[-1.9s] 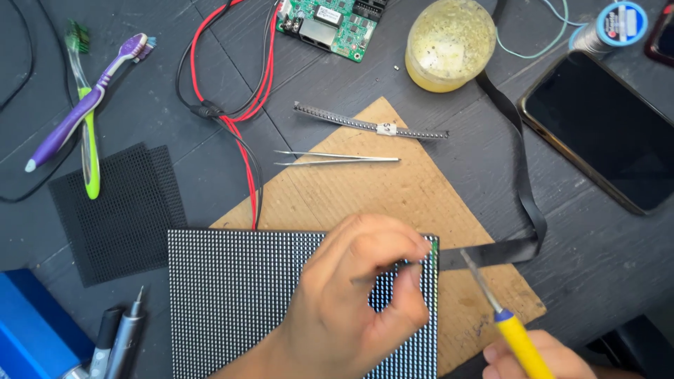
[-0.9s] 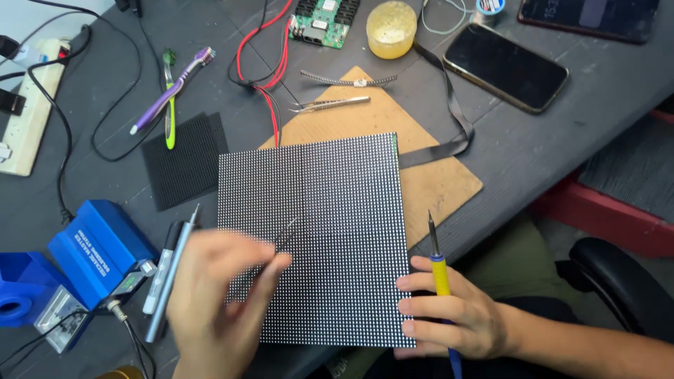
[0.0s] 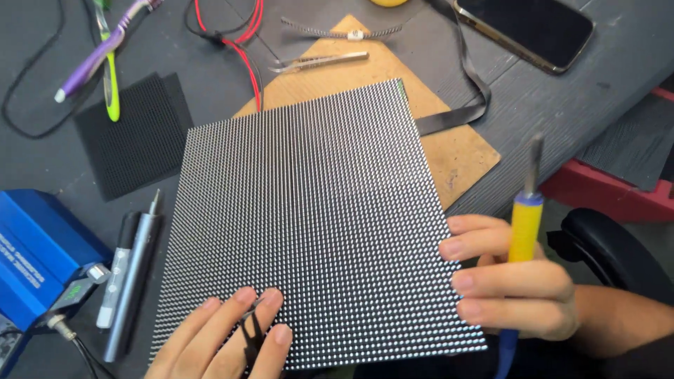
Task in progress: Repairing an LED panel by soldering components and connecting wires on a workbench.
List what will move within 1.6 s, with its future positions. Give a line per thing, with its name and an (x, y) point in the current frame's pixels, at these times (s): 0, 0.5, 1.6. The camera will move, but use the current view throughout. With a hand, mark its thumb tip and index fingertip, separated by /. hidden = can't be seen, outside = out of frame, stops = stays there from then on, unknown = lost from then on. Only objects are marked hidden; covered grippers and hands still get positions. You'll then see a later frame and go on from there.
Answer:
yellow and blue soldering iron: (522, 244) (516, 220) (510, 210)
black curved tweezers: (252, 339) (227, 347) (219, 341)
left hand: (272, 337)/(285, 326) (254, 345)/(266, 325) (242, 353)/(256, 324)
right hand: (470, 315)/(472, 310) (454, 332)/(484, 286) (461, 319)/(484, 278)

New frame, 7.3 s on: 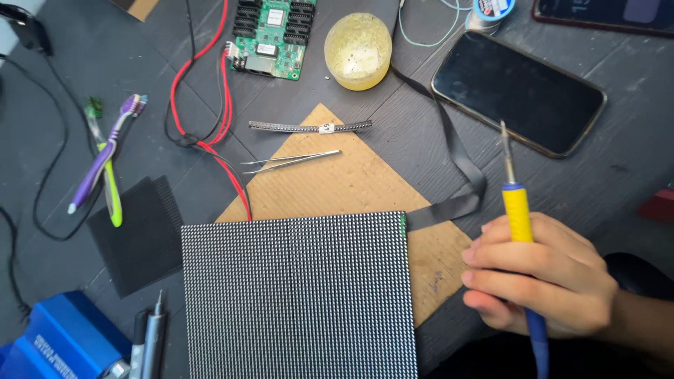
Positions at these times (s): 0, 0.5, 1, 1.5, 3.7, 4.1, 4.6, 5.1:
square black LED matrix panel: hidden hidden (300, 369) outside stops
yellow and blue soldering iron: (521, 232) (520, 234) (518, 247) (530, 275) outside outside stops
black curved tweezers: hidden hidden (231, 371) (231, 373) outside stops
right hand: (471, 301)/(465, 278) (507, 358)/(501, 333) outside outside outside outside outside unknown

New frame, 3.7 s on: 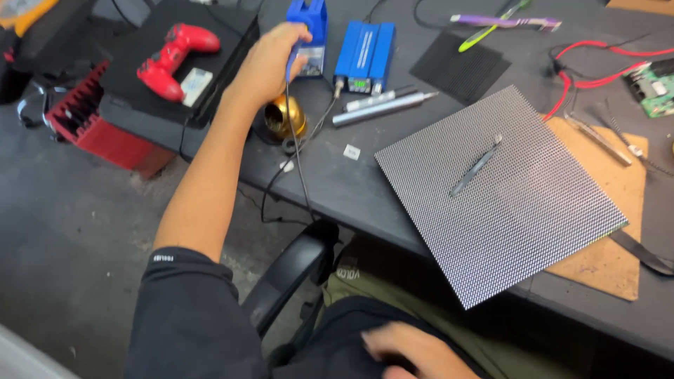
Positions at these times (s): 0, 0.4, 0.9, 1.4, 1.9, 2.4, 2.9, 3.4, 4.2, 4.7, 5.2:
left hand: (302, 58)/(307, 38) (272, 59)/(291, 32) (329, 66)/(343, 30) (510, 164)/(531, 144) (421, 79)/(435, 44) (310, 72)/(313, 89) (254, 82)/(256, 74) (527, 175)/(542, 159) (575, 133)/(574, 129) (569, 146)/(568, 142) (605, 221)/(642, 184)
right hand: (445, 348)/(427, 330) (321, 253)/(324, 223) (331, 251)/(333, 220) (639, 279)/(606, 274) outside (643, 320)/(644, 303) unknown

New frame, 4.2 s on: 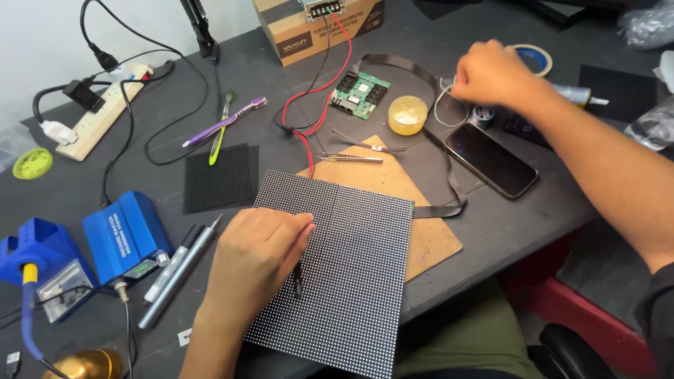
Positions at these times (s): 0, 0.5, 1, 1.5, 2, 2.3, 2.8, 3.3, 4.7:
pale ribbon wire with probe tips: (451, 105) (525, 18) (456, 205) (383, 218) (372, 238) (381, 247) (413, 246) (421, 211) (425, 246)
left hand: (310, 226)/(307, 222) (313, 243)/(311, 237) (375, 294)/(371, 246) (353, 278)/(358, 274) (358, 277)/(355, 274) (335, 280)/(343, 271) (303, 248)/(296, 198) (283, 220)/(272, 184) (299, 218)/(293, 179)
right hand: (461, 90)/(467, 91) outside/(580, 25) (492, 182)/(497, 178) (383, 208)/(387, 206) (365, 221)/(375, 228) (382, 209)/(386, 209) (496, 197)/(491, 187) (578, 189)/(573, 186) (554, 214)/(542, 210)

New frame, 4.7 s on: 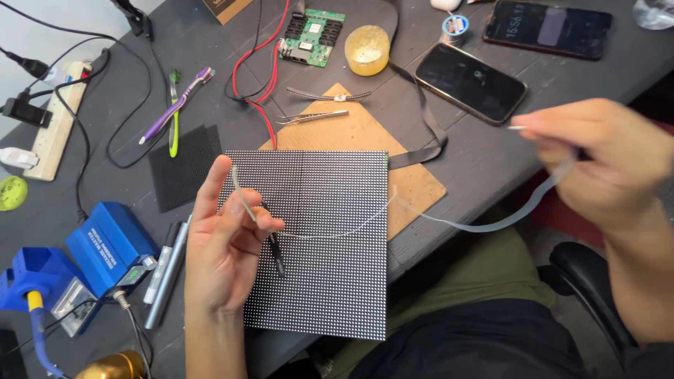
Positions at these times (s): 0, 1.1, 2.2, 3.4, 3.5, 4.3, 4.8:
pale ribbon wire with probe tips: (398, 200) (372, 235) (384, 225) (399, 195) (400, 203) (415, 207) (468, 252)
left hand: (239, 206)/(226, 162) (238, 200)/(225, 174) (261, 219)/(289, 206) (288, 265)/(284, 262) (280, 262)/(275, 259) (361, 222)/(373, 219) (434, 213)/(445, 205)
right hand: (531, 139)/(516, 136) (469, 204)/(466, 198) (444, 171)/(446, 161) (438, 142)/(435, 140) (437, 137)/(432, 136) (434, 153)/(427, 142) (471, 181)/(455, 178)

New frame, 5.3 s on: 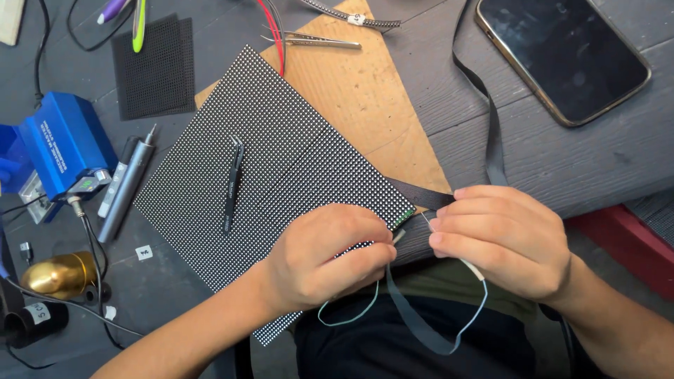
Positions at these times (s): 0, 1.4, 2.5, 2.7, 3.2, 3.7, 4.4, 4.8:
pale ribbon wire with probe tips: (392, 284) (396, 297) (401, 293) (403, 294) (410, 297) (413, 296) stops
left hand: (385, 258)/(387, 245) (391, 245)/(395, 244) (400, 242)/(402, 241) (402, 243)/(403, 242) (406, 243)/(406, 244) (412, 239)/(408, 244) stops
right hand: (450, 242)/(435, 236) (449, 239)/(419, 232) (451, 240)/(421, 230) (453, 240)/(422, 229) (454, 241)/(426, 231) unknown

